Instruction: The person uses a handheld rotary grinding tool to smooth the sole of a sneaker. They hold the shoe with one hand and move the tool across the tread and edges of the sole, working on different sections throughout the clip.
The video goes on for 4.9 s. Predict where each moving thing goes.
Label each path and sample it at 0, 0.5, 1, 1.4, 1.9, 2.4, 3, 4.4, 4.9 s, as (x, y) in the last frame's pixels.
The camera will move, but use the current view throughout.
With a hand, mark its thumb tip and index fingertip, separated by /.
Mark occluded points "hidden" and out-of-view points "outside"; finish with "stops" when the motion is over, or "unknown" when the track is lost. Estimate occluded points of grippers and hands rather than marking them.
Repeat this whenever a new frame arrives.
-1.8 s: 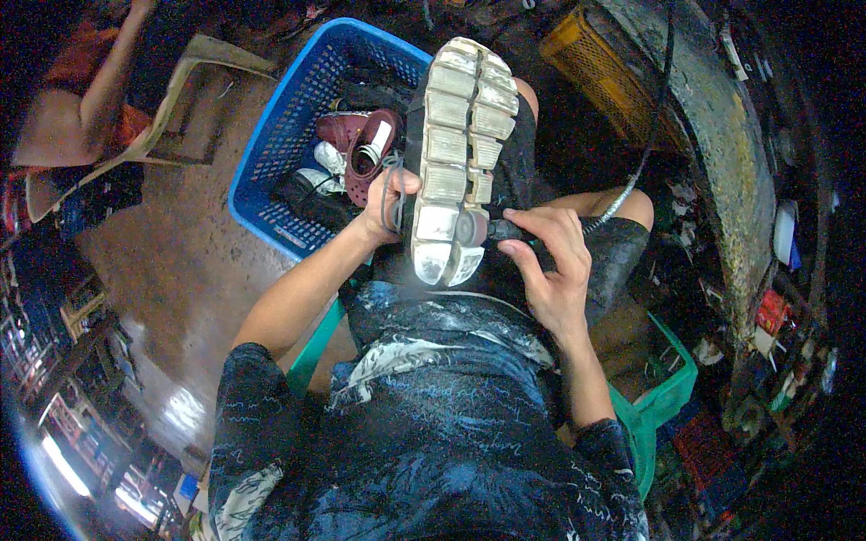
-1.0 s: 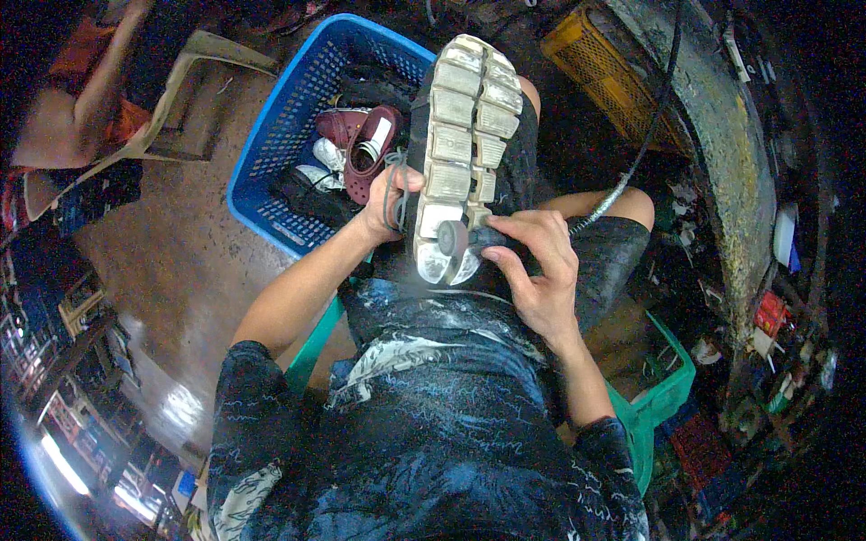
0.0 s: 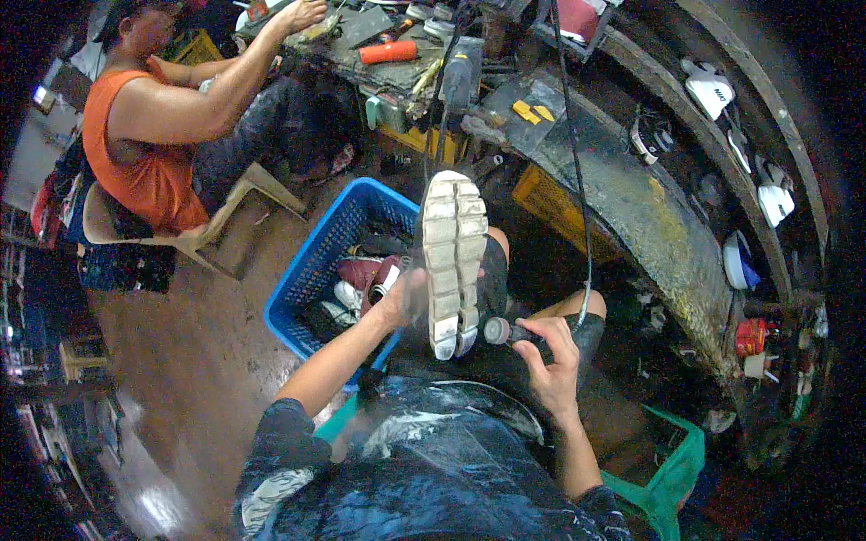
gray sneaker with white segmented sole: (452, 262) (426, 263) (393, 271) (418, 260) (435, 275) (439, 272) stops
handheld rotary grinder with flexible shaft: (522, 334) (532, 327) (513, 324) (528, 321) (498, 314) (498, 303) (480, 293) (477, 303) (482, 296)
left hand: (419, 262)/(459, 251) (371, 260)/(434, 231) (356, 274)/(392, 202) (403, 306)/(398, 197) (437, 336)/(431, 221) (435, 338)/(454, 218) stops
right hand: (513, 344)/(521, 324) (524, 335)/(532, 318) (508, 333)/(514, 315) (520, 331)/(527, 312) (491, 329)/(499, 305) (489, 317)/(494, 294) (477, 305)/(481, 282) stops

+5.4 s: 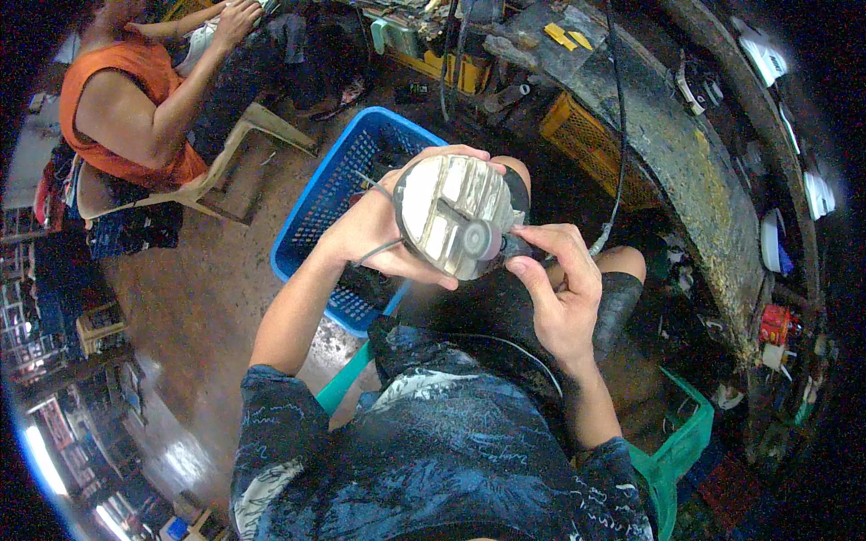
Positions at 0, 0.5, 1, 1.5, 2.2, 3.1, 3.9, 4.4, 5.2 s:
handheld rotary grinder with flexible shaft: (514, 246) (502, 254) (515, 251) (505, 254) (512, 254) (501, 270) (515, 256) stops
right hand: (510, 265)/(517, 236) (501, 270)/(509, 241) (512, 269)/(519, 240) (502, 271)/(509, 242) (508, 271)/(515, 242) (499, 286)/(505, 258) (510, 277)/(518, 246) stops

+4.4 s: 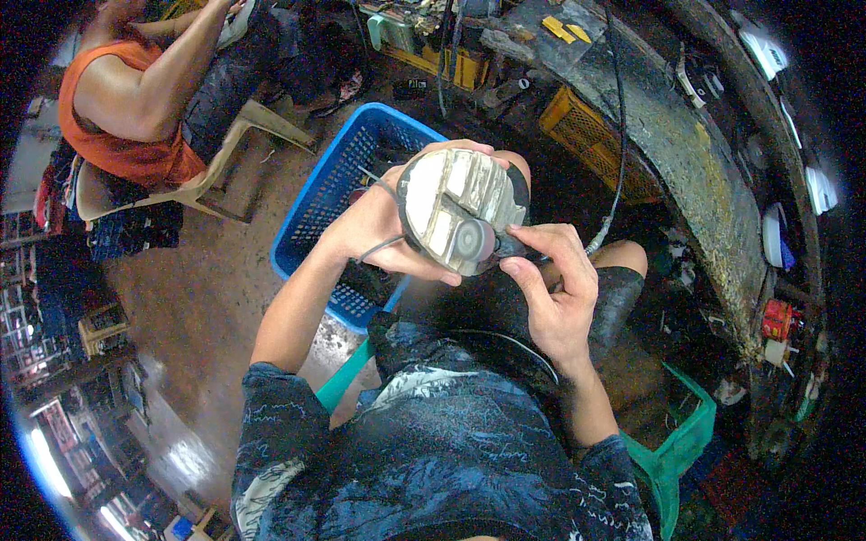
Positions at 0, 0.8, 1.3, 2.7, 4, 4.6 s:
gray sneaker with white segmented sole: (461, 211) (462, 209) (462, 209) (456, 275) stops
left hand: (451, 287)/(476, 148) (449, 288)/(477, 147) (450, 288)/(476, 148) (433, 223)/(491, 236) (439, 229)/(486, 218) (441, 230)/(487, 215)

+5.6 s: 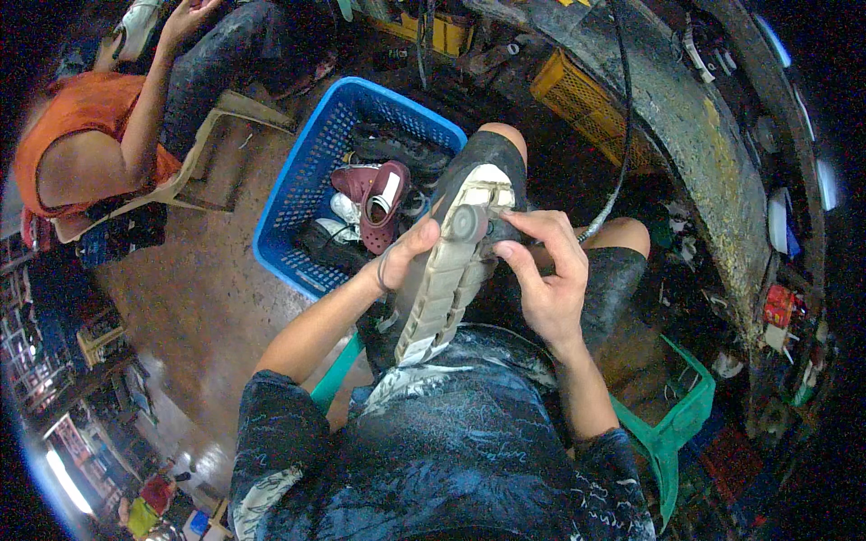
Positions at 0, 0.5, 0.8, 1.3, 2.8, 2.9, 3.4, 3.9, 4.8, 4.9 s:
gray sneaker with white segmented sole: (447, 265) (447, 266) (447, 265) hidden (434, 309) (429, 304) (428, 292) (421, 204) (412, 216) (407, 208)
handheld rotary grinder with flexible shaft: (503, 230) (499, 241) (514, 226) (504, 232) (550, 238) (546, 239) (538, 236) (544, 228) (528, 208) (542, 220)
right hand: (500, 247)/(508, 219) (500, 256)/(506, 229) (506, 244)/(516, 218) (503, 248)/(511, 222) (543, 251)/(551, 227) (538, 252)/(546, 228) (535, 248)/(543, 225) (538, 241)/(546, 219) (515, 219)/(528, 194) (529, 233)/(540, 208)

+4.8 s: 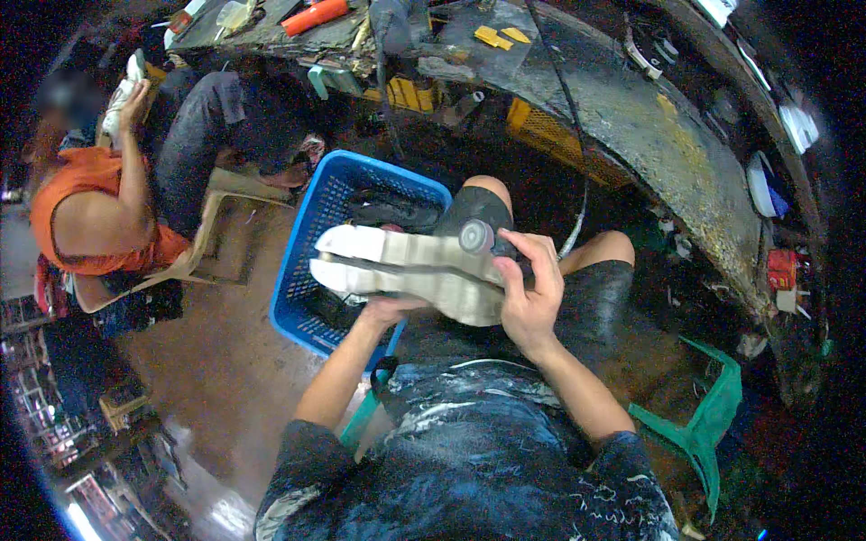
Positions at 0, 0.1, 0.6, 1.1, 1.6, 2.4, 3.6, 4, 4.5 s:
gray sneaker with white segmented sole: (410, 273) (403, 267) (377, 273) (382, 276) (351, 292) (356, 309) stops
handheld rotary grinder with flexible shaft: (505, 249) (519, 257) (531, 230) (483, 211) (526, 280) (517, 284) (517, 280) (509, 287) (519, 280)
left hand: (432, 308)/(429, 252) (399, 301)/(410, 243) (396, 305)/(385, 233) (433, 325)/(413, 229) (358, 271)/(397, 215) (391, 383)/(372, 247) (392, 387)/(369, 245) (391, 384)/(371, 237) (391, 374)/(378, 233)
right hand: (496, 262)/(502, 237) (510, 271)/(515, 247) (522, 241)/(531, 220) (473, 229)/(482, 210) (519, 295)/(530, 268) (509, 299)/(522, 272) (513, 295)/(523, 270) (506, 302)/(516, 274) (514, 297)/(523, 270)

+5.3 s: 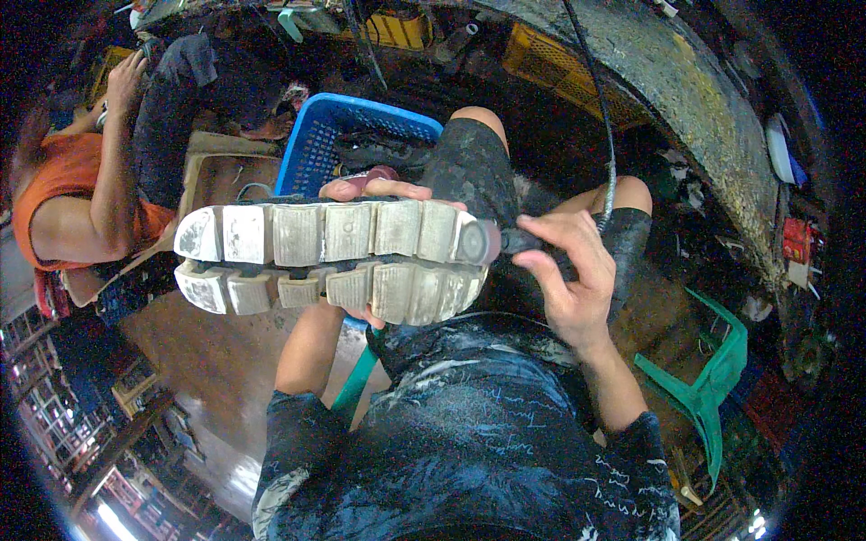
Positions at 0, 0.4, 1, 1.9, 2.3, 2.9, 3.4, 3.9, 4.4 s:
handheld rotary grinder with flexible shaft: (516, 241) (520, 224) (505, 255) (506, 249) (523, 221) (513, 226) (519, 221) (509, 236) (515, 236)
left hand: (382, 345)/(352, 183) (382, 346)/(357, 184) (383, 338)/(355, 178) (387, 334)/(355, 174) (379, 331)/(346, 173) (378, 338)/(350, 175) (376, 340)/(348, 179) (375, 337)/(355, 169) (376, 337)/(366, 167)
right hand: (513, 257)/(524, 225) (518, 241)/(528, 211) (508, 266)/(514, 235) (508, 264)/(515, 233) (520, 238)/(528, 207) (510, 245)/(518, 214) (518, 239)/(526, 207) (506, 253)/(514, 221) (512, 254)/(521, 221)

